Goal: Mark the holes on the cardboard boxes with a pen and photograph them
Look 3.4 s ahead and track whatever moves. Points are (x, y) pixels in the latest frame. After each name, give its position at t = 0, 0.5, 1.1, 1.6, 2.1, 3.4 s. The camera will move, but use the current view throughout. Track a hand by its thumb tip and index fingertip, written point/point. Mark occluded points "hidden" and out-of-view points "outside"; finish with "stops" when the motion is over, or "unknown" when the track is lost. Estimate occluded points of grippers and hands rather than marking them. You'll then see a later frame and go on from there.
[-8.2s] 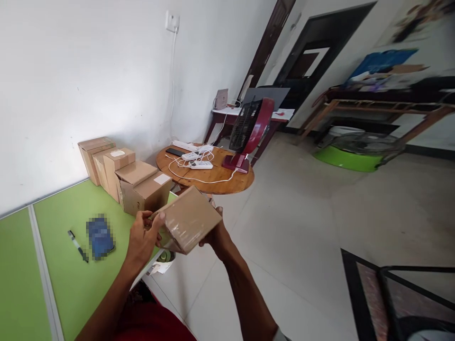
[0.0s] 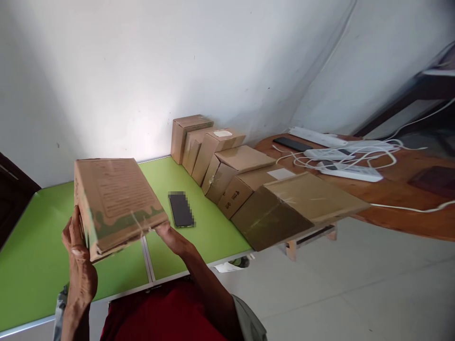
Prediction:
green-printed coconut cardboard box: (117, 207) (111, 218) (117, 221) (108, 242) (114, 241) (109, 239)
left hand: (77, 247)/(78, 209) (82, 240)/(78, 216) (114, 246)/(103, 226) (95, 253)/(70, 244) (114, 249)/(88, 207) (93, 222)/(74, 198)
right hand: (160, 221)/(129, 221) (136, 215)/(132, 225) (145, 210)/(136, 219) (129, 198)/(122, 206) (135, 186)/(120, 203) (112, 200)/(135, 170)

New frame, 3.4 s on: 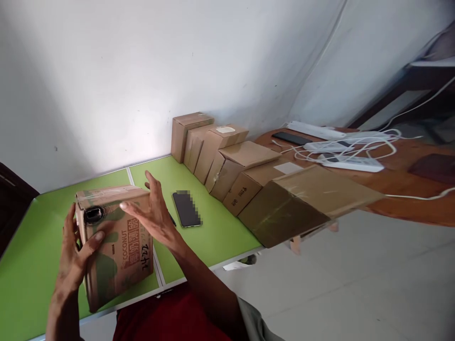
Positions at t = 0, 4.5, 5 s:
black and gray pen: (171, 218) (160, 189) (157, 211)
left hand: (99, 227)/(77, 203) (94, 239)/(68, 219) (95, 249)/(89, 231)
right hand: (119, 203)/(140, 171) (160, 200)/(161, 201) (163, 212)/(168, 204)

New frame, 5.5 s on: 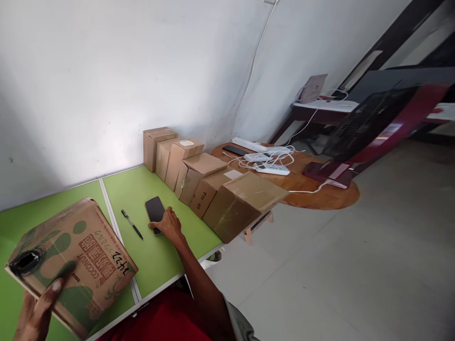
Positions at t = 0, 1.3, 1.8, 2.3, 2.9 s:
green-printed coconut cardboard box: (73, 265) hidden (72, 276) (76, 265) (81, 266)
smartphone: (156, 214) (63, 285) (92, 264) (153, 220) (159, 222)
right hand: (151, 225)/(162, 212) (57, 326)/(63, 270) (88, 297)/(89, 253) (149, 223)/(150, 219) (157, 222)/(162, 222)

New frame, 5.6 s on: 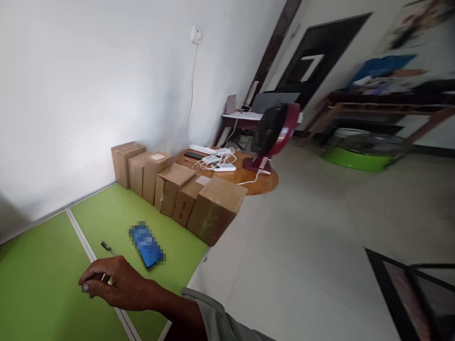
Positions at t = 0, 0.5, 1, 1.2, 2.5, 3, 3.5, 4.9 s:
plain taped cardboard box: (216, 209) (216, 209) (218, 214) (219, 216) (61, 320) (64, 304) (97, 313) (57, 334)
right hand: (80, 289)/(79, 292) (253, 184)/(247, 178) (265, 202)/(231, 202) (256, 216)/(222, 211) (132, 309)/(117, 270) (134, 272)/(109, 259) (143, 296)/(110, 249) unknown

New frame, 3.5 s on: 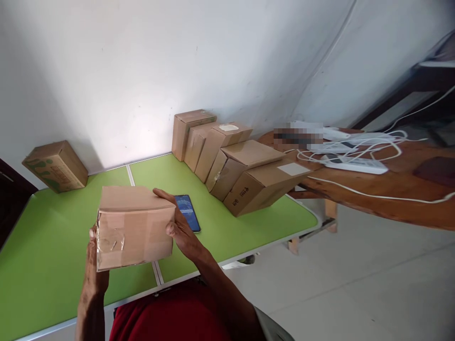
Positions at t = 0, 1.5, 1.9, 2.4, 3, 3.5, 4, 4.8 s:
plain taped cardboard box: (135, 227) (112, 228) (115, 228) (109, 230) (109, 230) (115, 228) stops
left hand: (90, 231)/(111, 220) (110, 218)/(72, 211) (114, 207)/(88, 203) (116, 210)/(100, 207) (117, 212)/(100, 207) (123, 210)/(104, 199) stops

